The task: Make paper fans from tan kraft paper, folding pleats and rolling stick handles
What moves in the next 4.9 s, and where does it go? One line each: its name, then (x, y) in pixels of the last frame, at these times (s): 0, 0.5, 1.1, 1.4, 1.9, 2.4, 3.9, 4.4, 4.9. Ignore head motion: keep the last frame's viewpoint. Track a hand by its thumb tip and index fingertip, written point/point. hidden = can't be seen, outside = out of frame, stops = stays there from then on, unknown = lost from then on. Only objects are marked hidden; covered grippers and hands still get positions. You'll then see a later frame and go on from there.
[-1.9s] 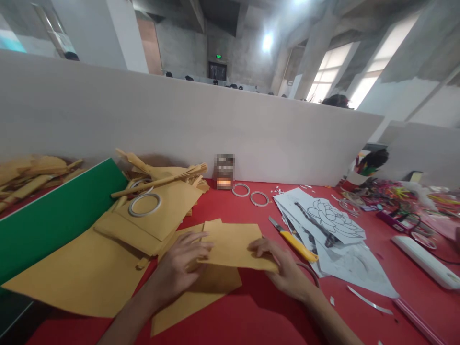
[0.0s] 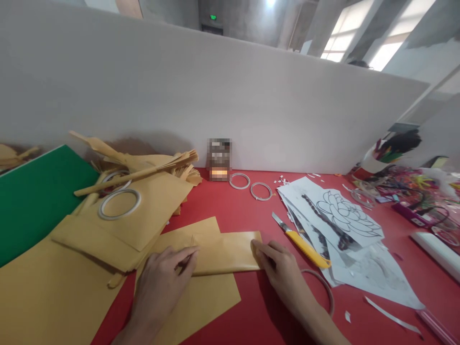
folded tan kraft paper strip: (224, 253) (225, 254) (226, 254) (226, 254) (227, 259) (225, 260) stops
left hand: (194, 256)/(197, 252) (195, 255)/(198, 252) (198, 254)/(199, 249) (198, 259)/(202, 250) (200, 261)/(203, 254) (199, 262)/(201, 255) (194, 268)/(198, 259) (196, 264)/(194, 260) (192, 263)/(200, 248)
right hand: (260, 251)/(250, 249) (260, 253)/(252, 253) (260, 255)/(257, 255) (261, 254)/(255, 255) (259, 257)/(253, 259) (257, 259)/(255, 260) (248, 278)/(253, 267) (250, 276)/(255, 269) (251, 273)/(251, 252)

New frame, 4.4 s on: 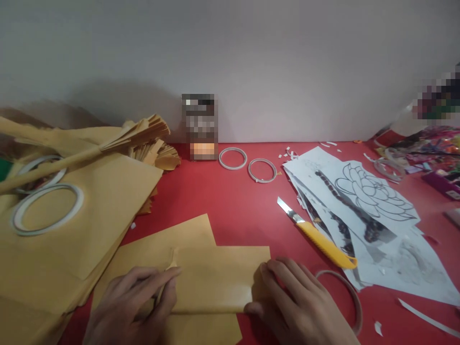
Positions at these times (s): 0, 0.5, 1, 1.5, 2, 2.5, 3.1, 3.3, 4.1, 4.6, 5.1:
folded tan kraft paper strip: (217, 279) (213, 282) (211, 283) (213, 283) (214, 283) (212, 284) (218, 289) (216, 293) (216, 286) (216, 291) (216, 296)
left hand: (175, 282)/(177, 271) (169, 282)/(180, 259) (165, 280)/(181, 255) (165, 281)/(181, 254) (167, 280)/(182, 253) (163, 286)/(179, 257) (206, 335)/(219, 291) outside/(206, 315) outside/(186, 328) outside/(178, 328) outside/(163, 326)
right hand: (251, 301)/(257, 283) (253, 299)/(252, 262) (253, 297)/(250, 262) (252, 298)/(251, 262) outside/(224, 282) outside/(219, 289) outside/(221, 295) outside/(223, 297) outside/(188, 333) outside outside

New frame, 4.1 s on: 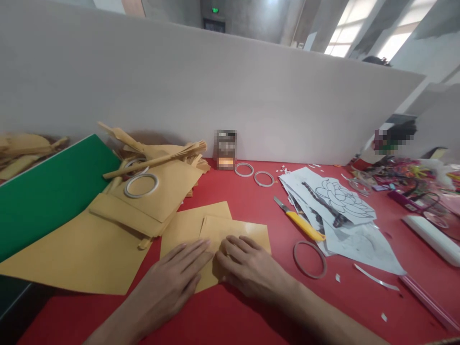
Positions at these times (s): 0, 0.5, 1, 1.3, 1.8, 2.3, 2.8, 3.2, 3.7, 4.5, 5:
folded tan kraft paper strip: (233, 236) (233, 237) (233, 239) (233, 239) (226, 238) (225, 238) (227, 233) (231, 229) (237, 229) (241, 226) (239, 222)
left hand: (196, 273)/(216, 253) (190, 270)/(211, 253) (186, 271)/(202, 253) (182, 271)/(201, 254) (206, 271)/(225, 257) (184, 269)/(199, 260) (184, 265)/(195, 261) (201, 251)/(213, 227) (219, 247)/(227, 216) (219, 235)/(237, 225) (220, 232)/(226, 234)
right hand: (222, 277)/(216, 257) (248, 275)/(235, 265) (280, 281)/(261, 267) (285, 280)/(270, 268) (236, 274)/(224, 248) (238, 274)/(225, 249) (236, 242)/(241, 225) (246, 220)/(246, 222) (244, 216)/(244, 220) (252, 212)/(241, 212) (254, 238)/(249, 239)

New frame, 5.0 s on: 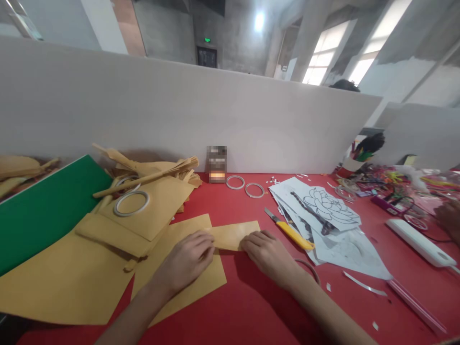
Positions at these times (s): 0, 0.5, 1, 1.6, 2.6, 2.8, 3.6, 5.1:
left hand: (211, 247)/(217, 249) (206, 230)/(199, 242) (204, 231)/(198, 244) (204, 230)/(194, 245) (203, 231)/(209, 229) (207, 234)/(216, 226) (211, 241)/(224, 232) (219, 247)/(226, 231)
right hand: (246, 251)/(241, 253) (242, 224)/(242, 230) (243, 221)/(242, 226) stops

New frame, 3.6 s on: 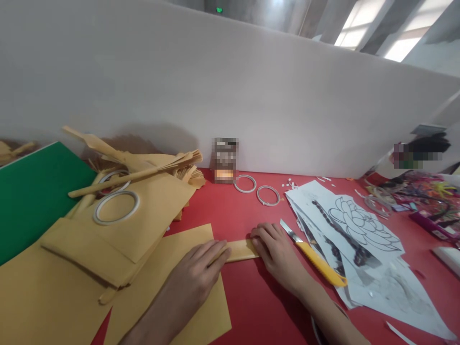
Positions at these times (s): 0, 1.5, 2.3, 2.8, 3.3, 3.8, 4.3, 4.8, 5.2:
left hand: (214, 264)/(231, 251) (223, 273)/(233, 251) (223, 272)/(232, 251) (222, 272)/(232, 251) (222, 272)/(232, 251) (223, 272)/(232, 251) (221, 279)/(233, 255) (218, 280)/(229, 260) (213, 282)/(224, 262)
right hand: (256, 238)/(251, 241) (257, 236)/(253, 241) (244, 275)/(236, 250) (303, 190)/(287, 193) (238, 331)/(238, 285) (276, 264)/(269, 242) (235, 282)/(233, 249) (232, 292)/(229, 255) (232, 292)/(230, 257)

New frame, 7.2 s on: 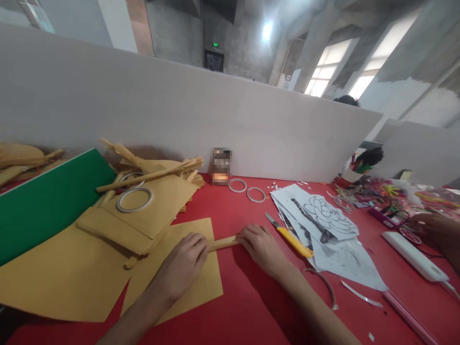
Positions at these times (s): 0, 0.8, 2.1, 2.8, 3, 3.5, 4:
folded tan kraft paper strip: (223, 243) (220, 243) (232, 237) stops
left hand: (208, 245)/(210, 254) (198, 243)/(193, 256) (205, 257)/(232, 238) (207, 249)/(230, 236) (210, 247)/(230, 235) (213, 246)/(229, 236) (211, 249)/(227, 236)
right hand: (241, 237)/(240, 243) (241, 229)/(240, 236) (241, 229)/(238, 235) (239, 225)/(240, 230) (239, 225)/(240, 231) (237, 224)/(241, 232) (246, 230)/(241, 232)

